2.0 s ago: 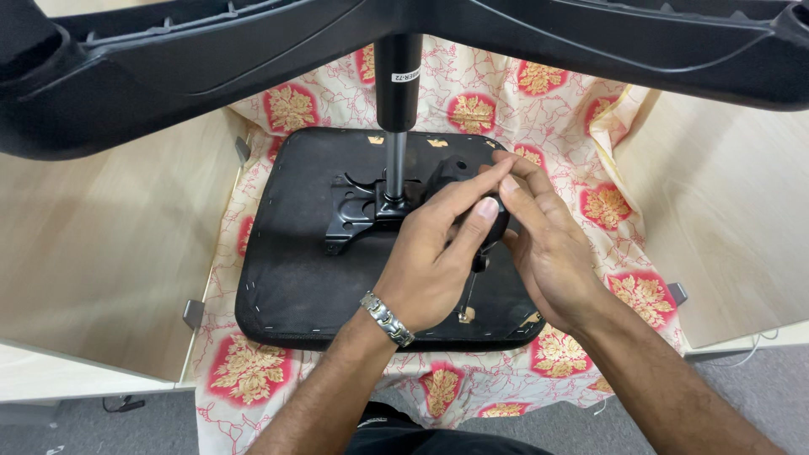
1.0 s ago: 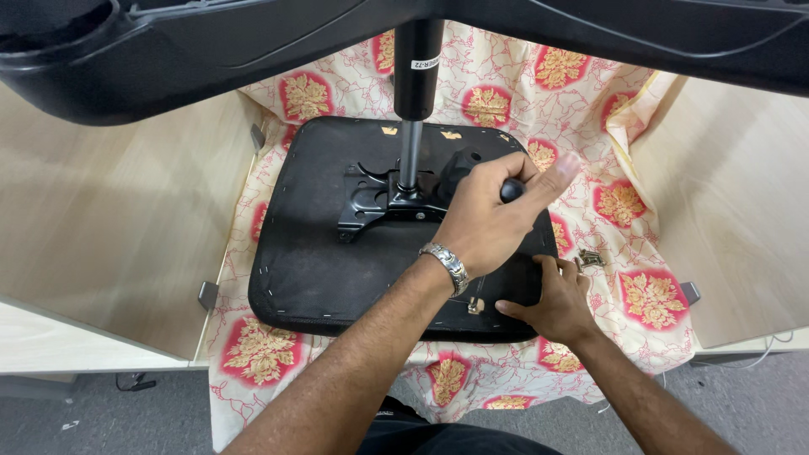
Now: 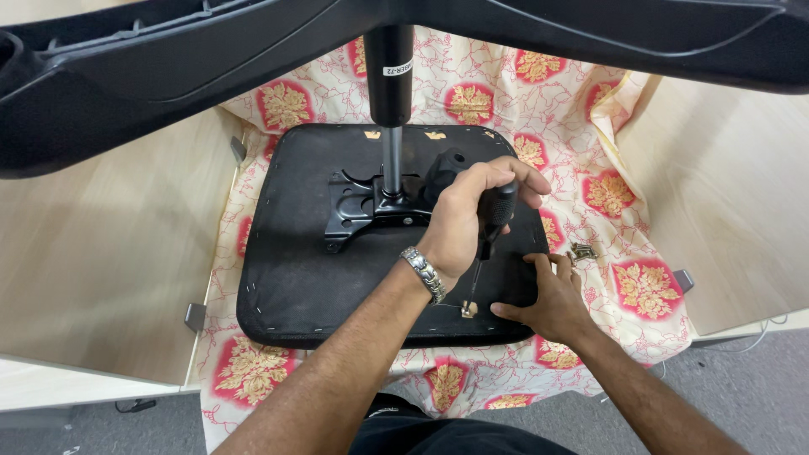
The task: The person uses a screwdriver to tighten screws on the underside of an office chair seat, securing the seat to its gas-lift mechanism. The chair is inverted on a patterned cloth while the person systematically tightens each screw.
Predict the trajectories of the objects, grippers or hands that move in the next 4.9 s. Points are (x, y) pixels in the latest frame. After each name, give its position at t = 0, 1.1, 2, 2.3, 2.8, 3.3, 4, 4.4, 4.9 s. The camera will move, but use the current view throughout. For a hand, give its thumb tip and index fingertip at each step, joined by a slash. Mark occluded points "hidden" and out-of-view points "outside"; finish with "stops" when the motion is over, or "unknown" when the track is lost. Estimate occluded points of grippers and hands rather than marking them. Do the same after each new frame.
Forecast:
black-handled screwdriver: (487, 245) (479, 232) (479, 250) (487, 248) (508, 216) (498, 247) (488, 223) (489, 242) (468, 242)
left hand: (510, 164)/(544, 187) (540, 186)/(501, 193) (529, 157)/(504, 210) (512, 175)/(521, 206) (555, 199)/(495, 203) (520, 177)/(537, 220) (542, 203)/(516, 214) (512, 185)/(533, 200) (522, 170)/(520, 185)
right hand: (494, 312)/(530, 256) (499, 340)/(527, 258) stops

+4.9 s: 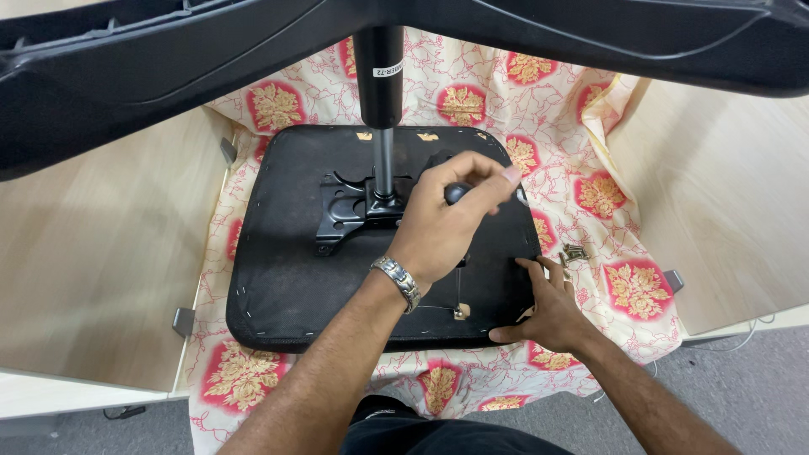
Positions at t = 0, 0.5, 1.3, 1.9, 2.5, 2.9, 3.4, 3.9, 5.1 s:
black-handled screwdriver: (460, 246) (488, 250) (486, 252) (479, 244) (485, 228) (502, 247) (494, 230) (491, 250) (494, 242)
left hand: (513, 173)/(512, 188) (535, 208)/(529, 206) (547, 211)/(532, 204) (515, 173)/(541, 168) (557, 188)/(533, 216) (560, 209)/(532, 204) (564, 206)/(497, 201) (524, 207)/(533, 174) (359, 332)/(310, 263)
right hand: (492, 342)/(519, 259) (492, 342)/(523, 259) (493, 343)/(523, 260) (493, 345)/(521, 260) (494, 342)/(523, 261) (493, 341)/(522, 261) (487, 270)/(489, 233) (488, 256)/(485, 199) (496, 215)/(501, 182)

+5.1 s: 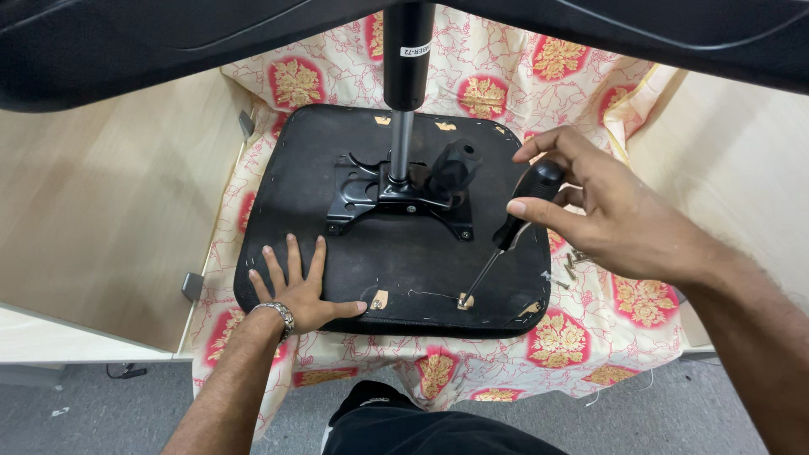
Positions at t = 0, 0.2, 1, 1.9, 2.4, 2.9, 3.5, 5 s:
black-handled screwdriver: (509, 233) (511, 224) (501, 245) (539, 217) (535, 235) (545, 222) (544, 283) (584, 250)
left hand: (363, 314)/(319, 242) (364, 314)/(318, 242) (365, 312)/(319, 242) (362, 310)/(319, 242) (363, 309)/(319, 240) (432, 312)/(429, 300) (458, 312)/(454, 306) (347, 264)/(340, 247)
right hand: (514, 205)/(521, 172) (528, 198)/(505, 171) (502, 251)/(494, 235) (541, 207)/(549, 194) (542, 217)/(565, 211) (569, 206)/(587, 216) (581, 277)/(568, 309) (569, 271)/(577, 273)

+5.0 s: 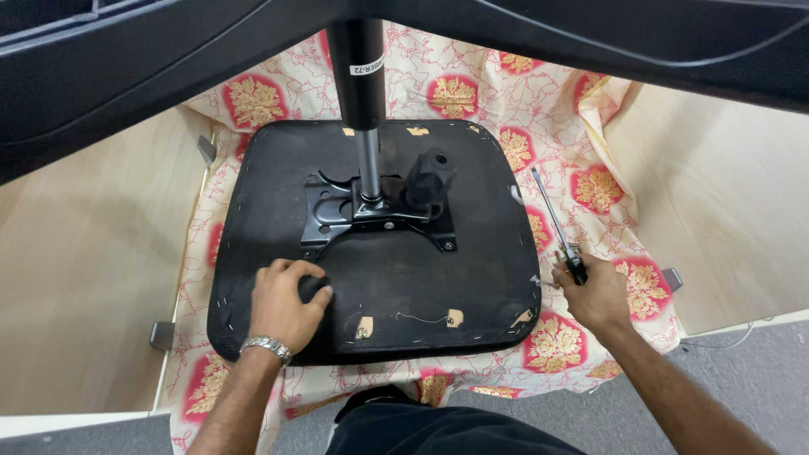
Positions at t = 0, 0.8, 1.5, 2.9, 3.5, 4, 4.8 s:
black-handled screwdriver: (566, 249) (553, 238) (515, 251) (379, 281) (373, 285) (372, 288) (371, 294)
left hand: (328, 290)/(320, 274) (322, 293)/(297, 263) (327, 297)/(297, 257) (333, 303)/(302, 261) stops
right hand: (554, 271)/(563, 272) (543, 260)/(544, 258) (531, 269)/(527, 247) (397, 283)/(373, 262) (396, 289)/(371, 272) (395, 293)/(365, 274) (394, 299)/(366, 285)

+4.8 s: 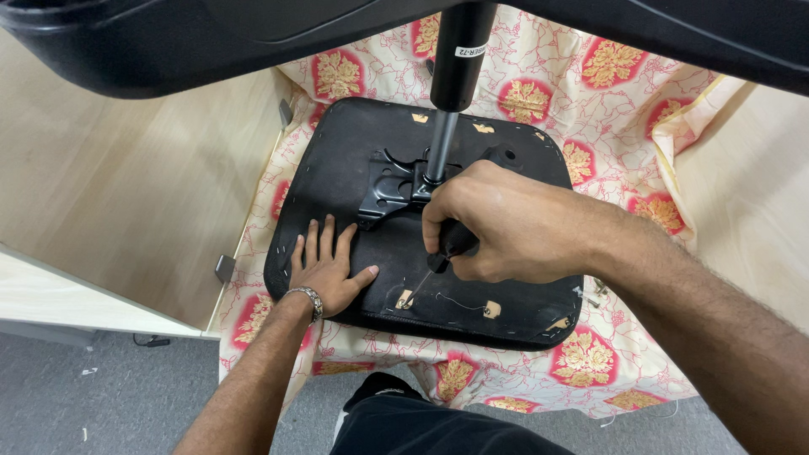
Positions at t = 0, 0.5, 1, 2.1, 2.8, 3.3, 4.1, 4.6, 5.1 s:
black-handled screwdriver: (440, 258) (438, 260) (429, 256) hidden (419, 254) (423, 235) (435, 242) (426, 235) (437, 241)
right hand: (462, 266)/(435, 249) (455, 269)/(432, 247) (424, 265)/(438, 229) (420, 270)/(441, 245) (403, 293)/(406, 233) (412, 271)/(405, 208) (396, 225)/(406, 193) (399, 240)/(407, 181) (388, 199)/(400, 213)

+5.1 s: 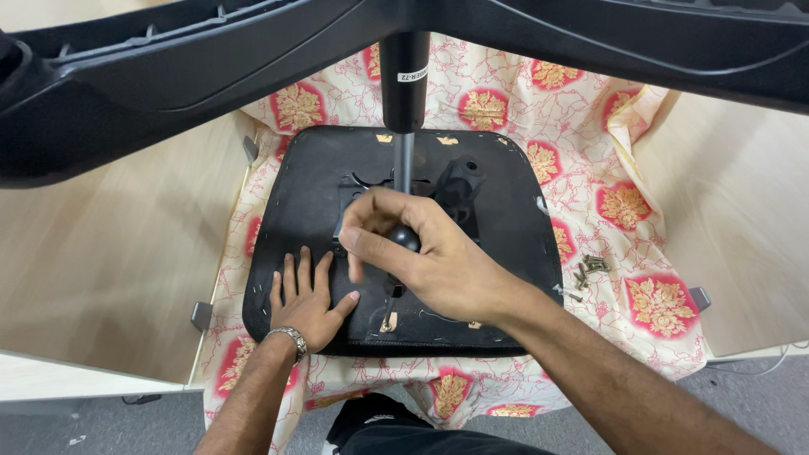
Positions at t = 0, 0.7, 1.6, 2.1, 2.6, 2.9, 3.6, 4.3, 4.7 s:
black-handled screwdriver: (398, 272) (400, 265) (408, 280) (403, 265) (396, 264) (393, 267) (386, 285) (380, 268) (371, 280)
left hand: (355, 297)/(325, 253) (355, 300)/(324, 255) (356, 299)/(325, 253) (357, 300)/(327, 254) (394, 248)/(405, 208) (401, 267)/(395, 214) (433, 286)/(381, 265) (419, 250)/(367, 244) (398, 246)/(406, 235)
right hand: (344, 239)/(361, 249) (397, 245)/(385, 204) (384, 258)/(387, 214) (404, 226)/(388, 200) (408, 218)/(395, 200) (411, 243)/(402, 238) (408, 308)/(399, 285) (378, 309)/(380, 287) (378, 309)/(372, 284)

